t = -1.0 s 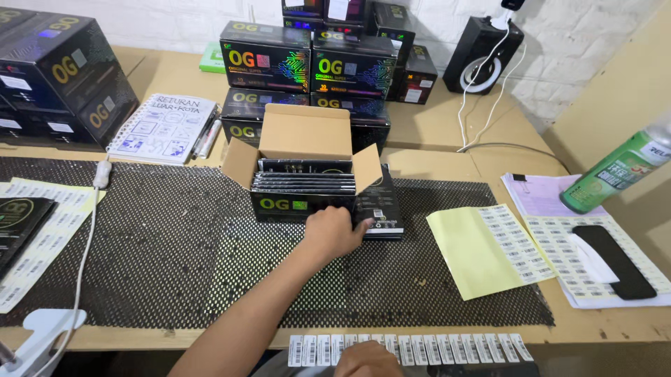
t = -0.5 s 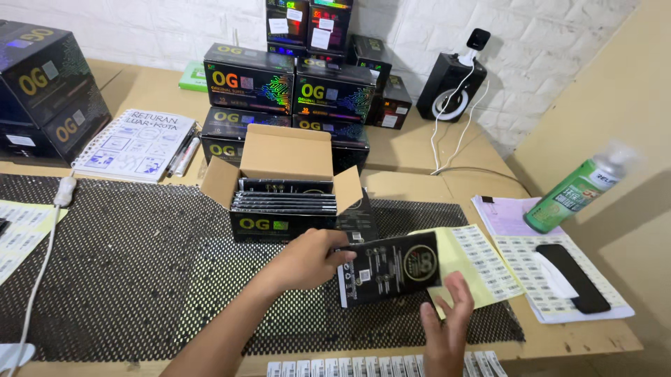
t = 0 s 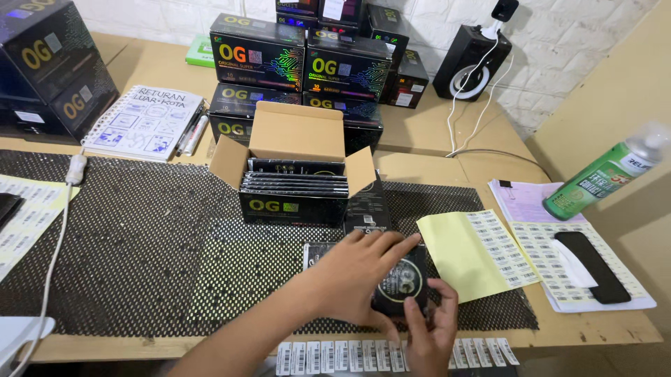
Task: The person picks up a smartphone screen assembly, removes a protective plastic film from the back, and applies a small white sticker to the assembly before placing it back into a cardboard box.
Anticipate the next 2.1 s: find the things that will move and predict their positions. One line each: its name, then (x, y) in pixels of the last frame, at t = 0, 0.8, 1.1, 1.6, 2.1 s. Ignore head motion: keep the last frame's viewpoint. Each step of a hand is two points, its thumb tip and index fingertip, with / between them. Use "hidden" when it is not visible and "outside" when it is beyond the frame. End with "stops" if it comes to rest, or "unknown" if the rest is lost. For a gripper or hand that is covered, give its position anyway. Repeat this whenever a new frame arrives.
black printed packaging sleeve: (367, 279) (352, 292) (311, 269) (302, 249) (302, 249)
smartphone screen assembly with orange flex cable: hidden (435, 289) (492, 294) (421, 301) (410, 243)
left hand: (402, 339)/(416, 237) (392, 331)/(407, 278) (349, 314)/(349, 261) (382, 325)/(384, 310) (397, 344)/(384, 347)
right hand: (415, 305)/(431, 290) (454, 299)/(442, 310) (557, 308)/(534, 306) (468, 302)/(452, 285) (426, 284)/(427, 320)

